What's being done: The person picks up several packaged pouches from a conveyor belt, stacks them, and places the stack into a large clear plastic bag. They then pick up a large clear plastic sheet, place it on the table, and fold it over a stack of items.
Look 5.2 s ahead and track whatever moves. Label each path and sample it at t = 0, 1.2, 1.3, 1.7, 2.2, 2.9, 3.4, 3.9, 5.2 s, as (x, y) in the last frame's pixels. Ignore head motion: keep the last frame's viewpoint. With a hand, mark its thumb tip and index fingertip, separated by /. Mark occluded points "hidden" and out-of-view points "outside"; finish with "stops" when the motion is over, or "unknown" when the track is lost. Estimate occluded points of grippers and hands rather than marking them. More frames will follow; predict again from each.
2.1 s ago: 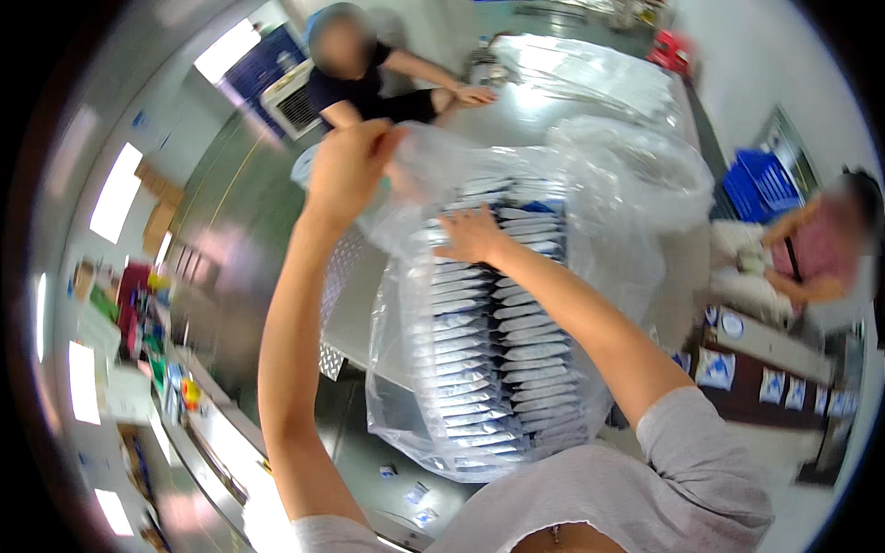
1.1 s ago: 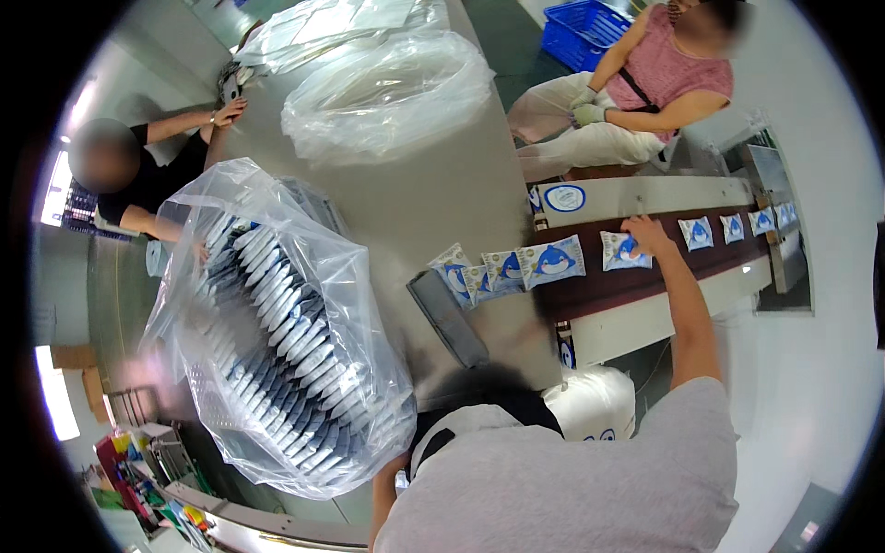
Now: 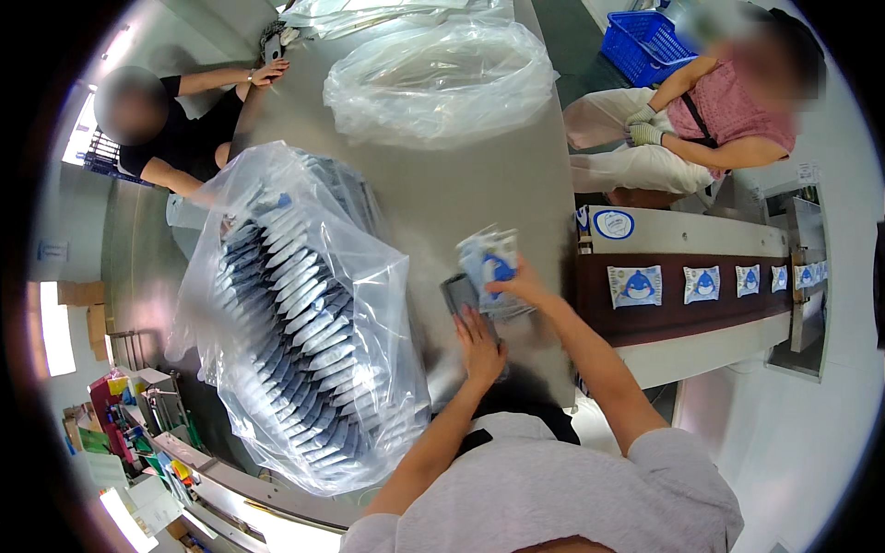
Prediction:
large clear plastic bag of pouches: (304, 318) (296, 324) (290, 322) (281, 296) (286, 328) (302, 331) stops
stack of blue and white pouches: (492, 267) (217, 319) (196, 268) (212, 229) (211, 232) hidden hidden hidden hidden
stack of blue and white pouches: hidden hidden hidden hidden hidden (643, 285) (531, 285) (525, 349) (354, 459)
left hand: (501, 342)/(471, 313) (133, 220)/(127, 225) (132, 197)/(125, 203) (144, 148)/(134, 151) (142, 181)/(138, 176) (353, 441)/(358, 444) (337, 471)/(340, 469) (333, 464)/(306, 446) (410, 474)/(406, 471)
right hand: (487, 291)/(501, 262) (279, 314)/(274, 233) (252, 270)/(238, 201) (231, 242)/(225, 207) (239, 210)/(247, 184) (604, 297)/(601, 284) (548, 292)/(541, 267) (537, 361)/(546, 328) (396, 433)/(376, 419)

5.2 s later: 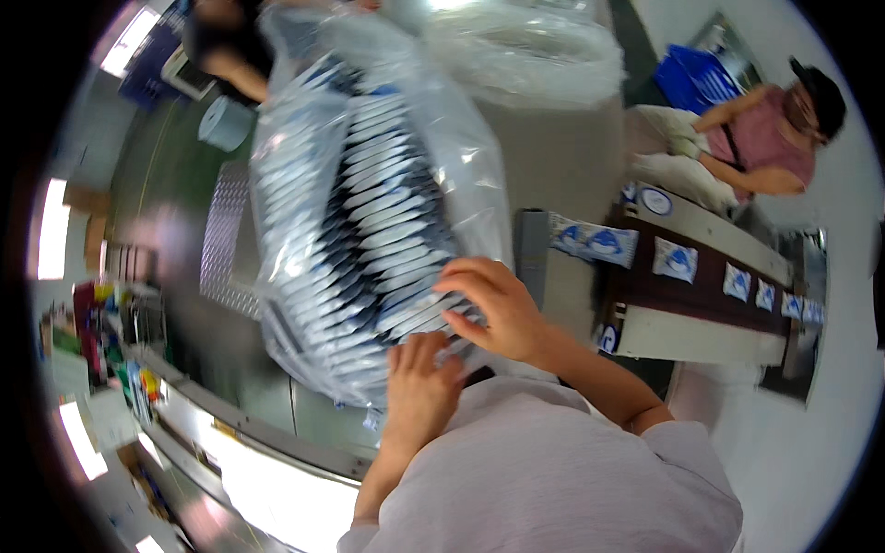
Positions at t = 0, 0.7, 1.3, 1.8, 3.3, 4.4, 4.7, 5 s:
stack of blue and white pouches: hidden (742, 280) (697, 274) (586, 250) (394, 264) hidden hidden hidden
stack of blue and white pouches: hidden hidden hidden hidden hidden (757, 272) (757, 272) (716, 269)
left hand: (455, 375)/(455, 367) (409, 348)/(417, 328) (408, 350)/(410, 336) (422, 345)/(427, 331) (424, 315)/(422, 302) (399, 313)/(395, 304) stops
right hand: (464, 313)/(454, 286) (565, 303)/(568, 301) (699, 279)/(700, 262) (584, 264)/(580, 238) (552, 269)/(557, 271) (590, 280)/(591, 280) (707, 259)/(711, 247) (710, 286)/(711, 265)

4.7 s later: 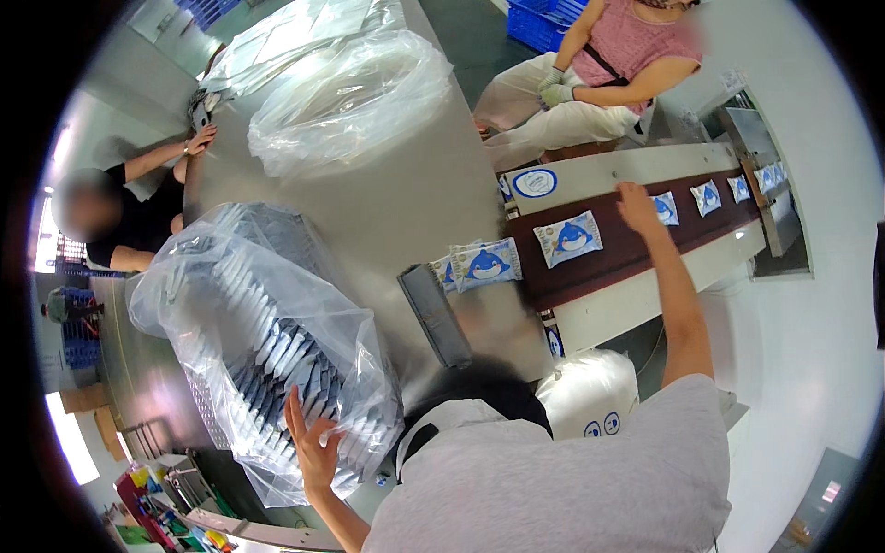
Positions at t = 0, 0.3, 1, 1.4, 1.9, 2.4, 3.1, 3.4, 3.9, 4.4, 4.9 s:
stack of blue and white pouches: (661, 210) (627, 219) (466, 291) (453, 335) (425, 299) (162, 455) (237, 395) hidden hidden hidden hidden
stack of blue and white pouches: hidden hidden hidden hidden hidden hidden hidden hidden (650, 214) (607, 233) (467, 275)
left hand: (339, 432)/(331, 429) (340, 436)/(331, 434) (346, 434)/(337, 429) (350, 433)/(340, 426) (350, 431)/(340, 423) (356, 425)/(345, 417) (278, 365)/(254, 352) (276, 362)/(255, 347) (270, 370)/(251, 353) (519, 344)/(524, 341) (482, 283)/(493, 286)
right hand: (621, 202)/(619, 188) (642, 222)/(634, 201) (511, 297)/(486, 256) (508, 325)/(489, 292) (469, 298)/(448, 263) (344, 361)/(309, 268) (262, 354)/(256, 343) (422, 315)/(418, 296) (444, 347)/(431, 326) (620, 242)/(610, 223) (489, 299)/(483, 255)

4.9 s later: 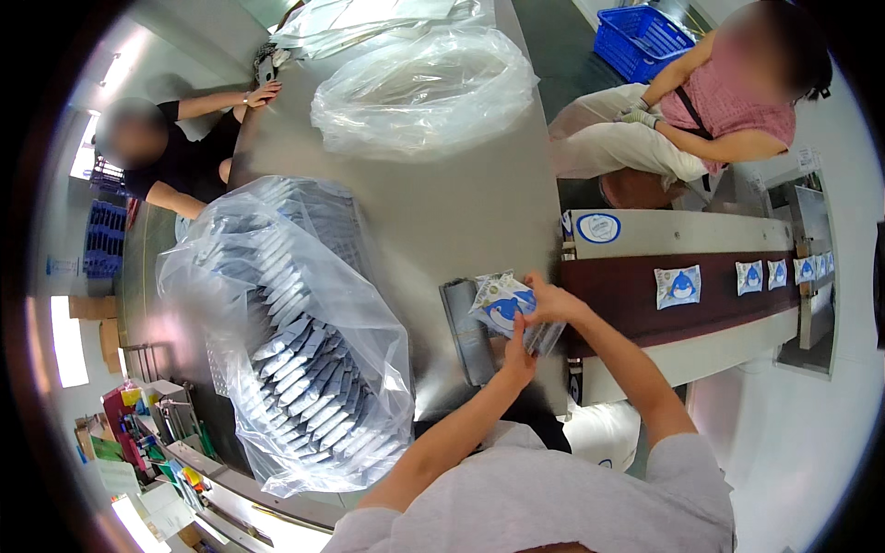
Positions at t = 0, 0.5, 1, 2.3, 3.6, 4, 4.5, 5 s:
stack of blue and white pouches: (509, 306) (499, 294) (459, 391) (282, 374) hidden hidden hidden hidden
stack of blue and white pouches: hidden hidden hidden hidden (697, 288) (669, 289) (514, 311) (511, 363)
left hand: (520, 314)/(530, 316) (504, 299)/(482, 299) (481, 394)/(479, 365) (255, 334)/(202, 309) (461, 452)/(471, 436) (456, 427)/(461, 412) (416, 468)/(417, 444) (317, 482)/(326, 469)
right hand: (524, 332)/(528, 284) (506, 307)/(510, 283) (480, 416)/(484, 356) (340, 354)/(321, 328) (604, 291)/(597, 274) (672, 293)/(670, 271) (531, 330)/(520, 278) (526, 380)/(535, 335)

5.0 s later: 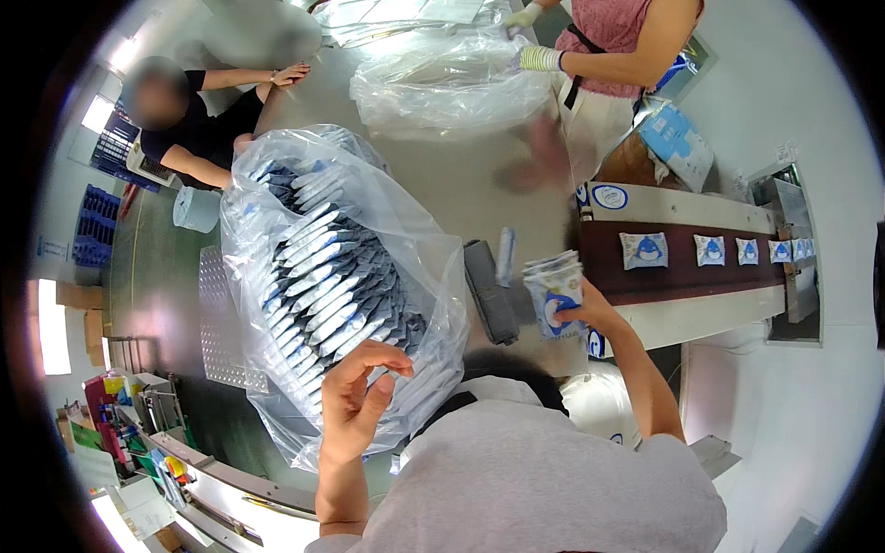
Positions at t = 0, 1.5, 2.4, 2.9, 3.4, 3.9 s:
large clear plastic bag of pouches: (339, 288) (289, 287) (326, 286) stops
stack of blue and white pouches: (556, 293) (280, 208) hidden hidden hidden hidden
stack of blue and white pouches: hidden hidden (706, 246) (649, 243) (543, 288) (552, 255)
left hand: (394, 378)/(404, 363) (154, 185)/(154, 149) (388, 429)/(391, 428) (394, 451)/(398, 451) (386, 450)/(389, 448) (162, 375)/(155, 363)
right hand: (561, 322)/(565, 284) (322, 215)/(304, 159) (677, 244)/(671, 233) (648, 250)/(644, 233) (544, 306)/(548, 267) (549, 271)/(559, 241)

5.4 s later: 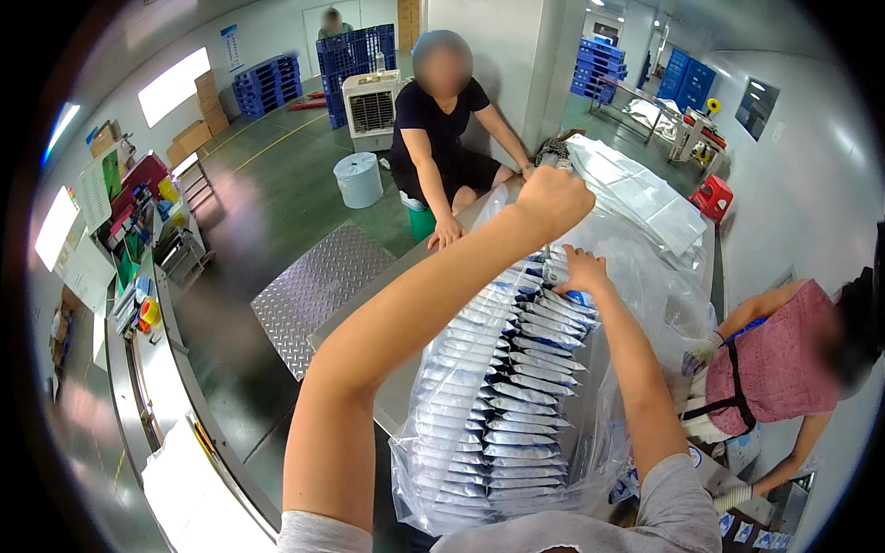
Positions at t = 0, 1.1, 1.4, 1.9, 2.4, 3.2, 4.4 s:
large clear plastic bag of pouches: (505, 387) (532, 399) (518, 403) (524, 410) (589, 429) (537, 350) (470, 317)
left hand: (565, 203)/(566, 201) (328, 486)/(338, 477) (390, 517)/(399, 508) (439, 541)/(435, 543) (377, 535)/(383, 531) (320, 389)/(330, 380) (373, 387)/(382, 394)
right hand: (558, 291)/(567, 247) (580, 488)/(599, 461) outside/(473, 511) outside/(458, 550) outside (531, 447)/(485, 454) (484, 397)/(474, 397)

